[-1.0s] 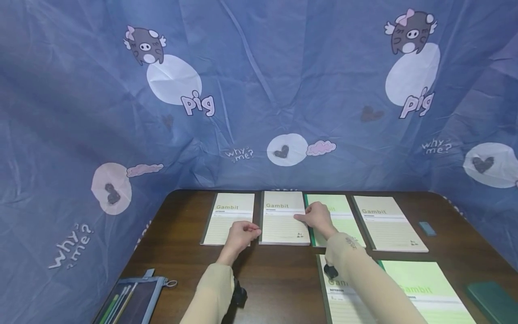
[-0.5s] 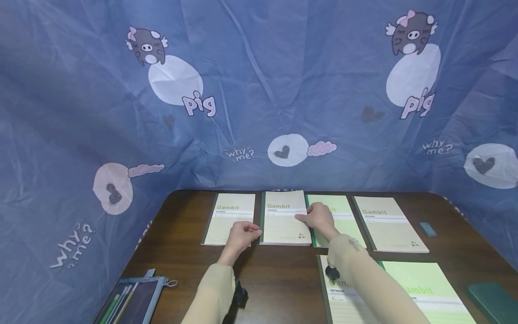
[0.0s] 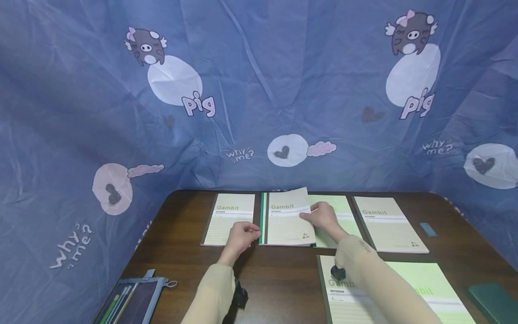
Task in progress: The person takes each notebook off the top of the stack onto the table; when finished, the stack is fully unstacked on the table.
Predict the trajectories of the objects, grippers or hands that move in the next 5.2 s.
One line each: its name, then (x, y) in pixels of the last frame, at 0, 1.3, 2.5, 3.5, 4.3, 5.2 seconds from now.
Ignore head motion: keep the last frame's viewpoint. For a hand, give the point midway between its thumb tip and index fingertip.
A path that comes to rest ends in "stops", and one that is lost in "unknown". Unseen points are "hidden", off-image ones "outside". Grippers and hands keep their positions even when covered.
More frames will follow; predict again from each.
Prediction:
cream Gambit notebook with gray spine: (290, 218) (294, 258) (289, 289) stops
right hand: (301, 211) (307, 245) (304, 284) (304, 290) (306, 289) (308, 264)

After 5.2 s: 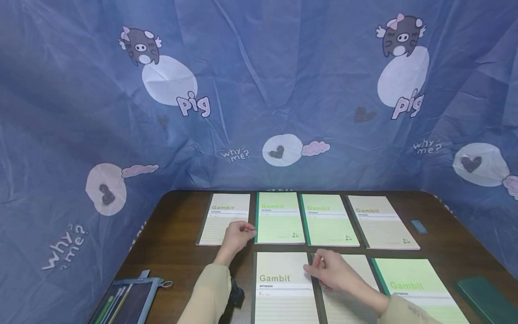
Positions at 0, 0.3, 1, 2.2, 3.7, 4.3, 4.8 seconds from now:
light green Gambit notebook with green spine: (279, 218) (279, 218) (279, 218) (279, 218) (270, 217) (236, 223) (218, 266)
left hand: (253, 228) (253, 228) (253, 227) (257, 219) (249, 206) (217, 212) (199, 252)
right hand: (303, 262) (303, 245) (298, 229) stops

